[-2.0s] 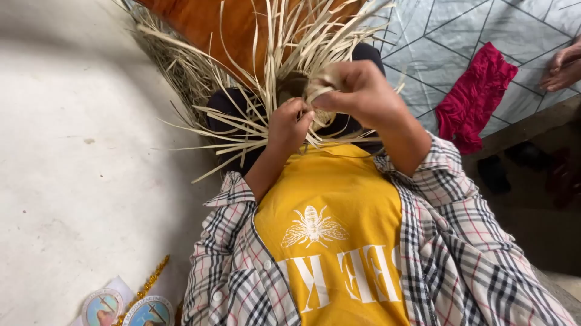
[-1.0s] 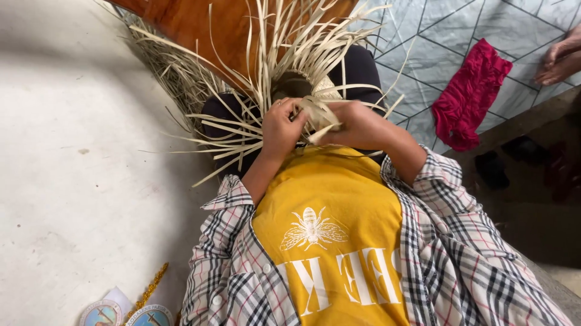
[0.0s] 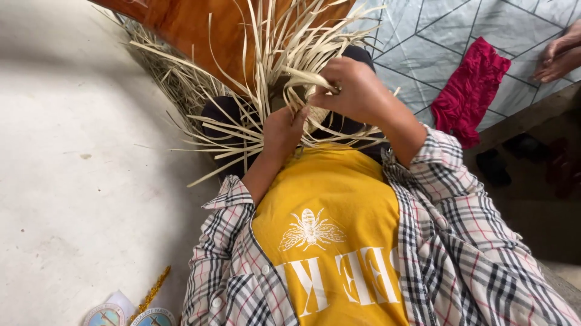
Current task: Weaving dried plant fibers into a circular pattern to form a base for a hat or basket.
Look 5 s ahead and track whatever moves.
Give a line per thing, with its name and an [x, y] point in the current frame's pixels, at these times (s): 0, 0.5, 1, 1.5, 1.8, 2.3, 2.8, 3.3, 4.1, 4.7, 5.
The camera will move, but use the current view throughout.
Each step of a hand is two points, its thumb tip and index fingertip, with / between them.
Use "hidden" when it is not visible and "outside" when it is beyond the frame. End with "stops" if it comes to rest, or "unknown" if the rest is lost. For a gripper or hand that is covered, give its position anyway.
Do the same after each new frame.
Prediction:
partly woven straw basket with loose strands: [300, 98] [297, 96] [302, 96] [301, 98] [302, 99] [299, 104] [292, 106] [293, 109] [293, 97] [295, 92] [294, 88]
left hand: [306, 111]/[294, 125] [305, 97]/[297, 124] [305, 101]/[299, 108] [308, 95]/[298, 87] [309, 107]/[304, 101] [233, 73]/[234, 69] [282, 130]/[288, 122] [274, 128]/[275, 127] [326, 125]/[325, 101] [325, 118]/[331, 109] [325, 118]/[329, 109]
right hand: [316, 99]/[322, 91] [323, 109]/[337, 111] [347, 102]/[363, 58] [322, 138]/[326, 119] [320, 132]/[333, 132] [339, 132]/[344, 120] [313, 99]/[284, 61] [310, 108]/[293, 73] [304, 67]/[292, 38] [312, 82]/[324, 85] [313, 83]/[322, 81]

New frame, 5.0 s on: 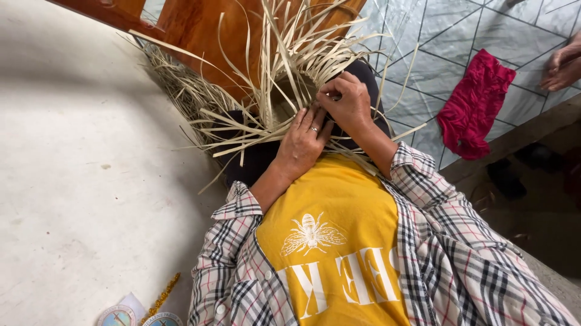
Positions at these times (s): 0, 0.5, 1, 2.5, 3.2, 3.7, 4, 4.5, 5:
partly woven straw basket with loose strands: [298, 100] [297, 99] [296, 101] [304, 122] [297, 122] [306, 122] [305, 122] [297, 125] [304, 124]
left hand: [328, 127]/[332, 118] [325, 133]/[333, 121] [331, 148]/[335, 142] [300, 117]/[302, 114] [195, 123]/[193, 122] [301, 113]/[305, 111] [298, 110]/[303, 112] [195, 103]/[196, 100] [295, 122]/[299, 121]
right hand: [316, 95]/[324, 93] [310, 101]/[317, 100] [321, 100]/[314, 94] [304, 120]/[310, 116] [305, 122]/[312, 119] [305, 116]/[313, 113] [307, 111]/[314, 112] [304, 118]/[312, 115] [303, 121]/[312, 118]

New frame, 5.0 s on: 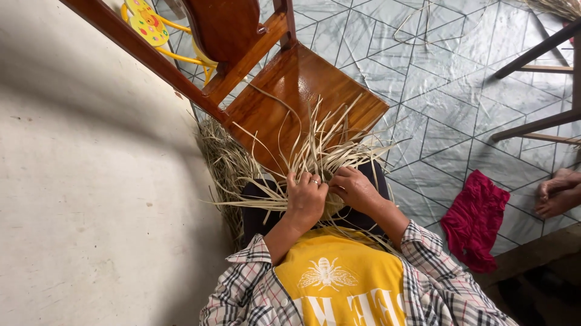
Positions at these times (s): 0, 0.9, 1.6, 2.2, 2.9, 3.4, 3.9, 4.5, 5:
partly woven straw basket with loose strands: [327, 193] [320, 161] [335, 193] [337, 197] [333, 192] [330, 187] [334, 192] stops
left hand: [320, 190]/[323, 189] [301, 160]/[295, 151] [333, 205]/[323, 212] [329, 208]/[323, 212] [320, 199]/[321, 197] [316, 197]/[316, 194] [320, 200]/[316, 201] [321, 197]/[322, 207] [322, 195]/[322, 203]
right hand: [326, 190]/[334, 188] [333, 141]/[327, 132] [345, 195]/[336, 192] [347, 205]/[338, 200] [335, 188]/[337, 188] [332, 192]/[332, 189] [337, 198]/[337, 195] [332, 200]/[344, 197] [338, 195]/[335, 191]

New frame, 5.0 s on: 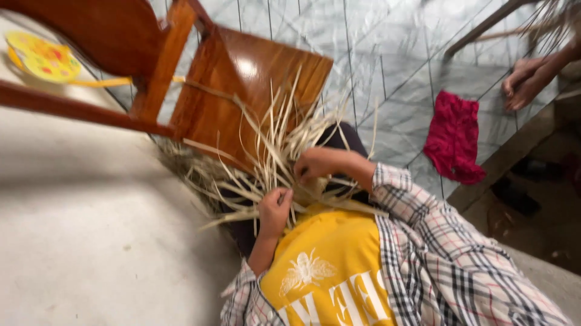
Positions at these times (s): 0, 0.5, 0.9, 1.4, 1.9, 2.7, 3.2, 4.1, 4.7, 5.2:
partly woven straw basket with loose strands: [302, 184] [298, 182] [294, 180] [296, 184] [293, 184] [296, 189] [293, 181] [295, 187] [294, 192] [297, 186]
left hand: [287, 189]/[291, 196] [292, 192]/[293, 199] [284, 194]/[283, 195] [279, 201]/[272, 203] [285, 193]/[278, 192] [214, 149]/[214, 148] [284, 178]/[282, 179] [284, 194]/[276, 194] [281, 199]/[280, 199] [285, 193]/[284, 205]
right hand: [303, 183]/[301, 179] [305, 176]/[296, 178] [304, 182]/[300, 178] [301, 185]/[298, 180] [298, 182]/[298, 184] [293, 188]/[300, 187] [290, 185]/[295, 183] [293, 182]/[297, 181] [293, 189]/[294, 186] [290, 177]/[290, 170]

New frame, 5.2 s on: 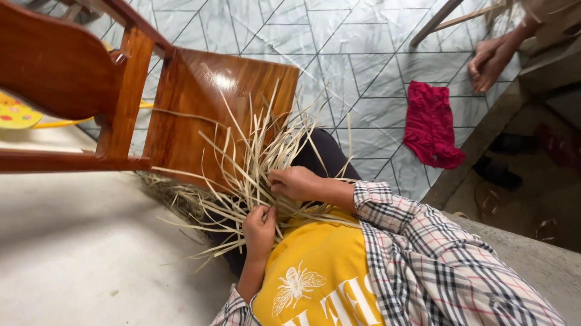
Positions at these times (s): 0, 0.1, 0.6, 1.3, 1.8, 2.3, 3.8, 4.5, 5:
partly woven straw basket with loose strands: [282, 198] [280, 198] [275, 197] [279, 196] [281, 198] [263, 200] [275, 203] [268, 197] [271, 195]
left hand: [271, 207]/[273, 220] [271, 207]/[272, 219] [272, 215]/[268, 222] [272, 216]/[268, 228] [272, 213]/[272, 218] [265, 219]/[266, 219] [279, 223]/[280, 228] stops
right hand: [274, 190]/[273, 183] [275, 193]/[269, 184] [282, 195]/[280, 195] [282, 198]/[280, 200] [267, 192]/[268, 187] [265, 210]/[267, 209] [217, 159]/[217, 161] [267, 212]/[273, 208] [279, 231]/[278, 227]

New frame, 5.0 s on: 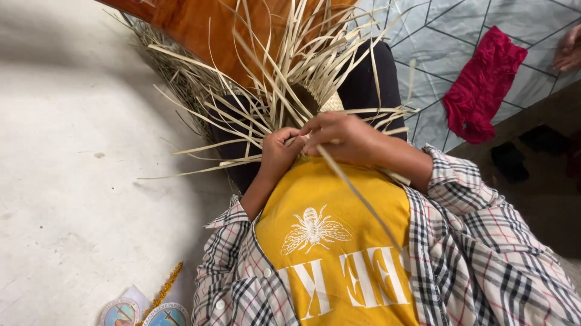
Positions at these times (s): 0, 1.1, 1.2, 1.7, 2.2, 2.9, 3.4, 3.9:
left hand: [303, 138]/[305, 135] [310, 131]/[306, 135] [308, 131]/[306, 132] [308, 132]/[306, 141] [308, 129]/[310, 130] [301, 133]/[307, 129] [306, 131]/[310, 123] [308, 123]/[311, 121]
right hand: [312, 152]/[310, 147] [314, 125]/[321, 119] [309, 126]/[313, 121] [317, 149]/[326, 143] [314, 141]/[321, 138] [304, 126]/[307, 121] [315, 146]/[325, 143] [320, 128]/[324, 128]

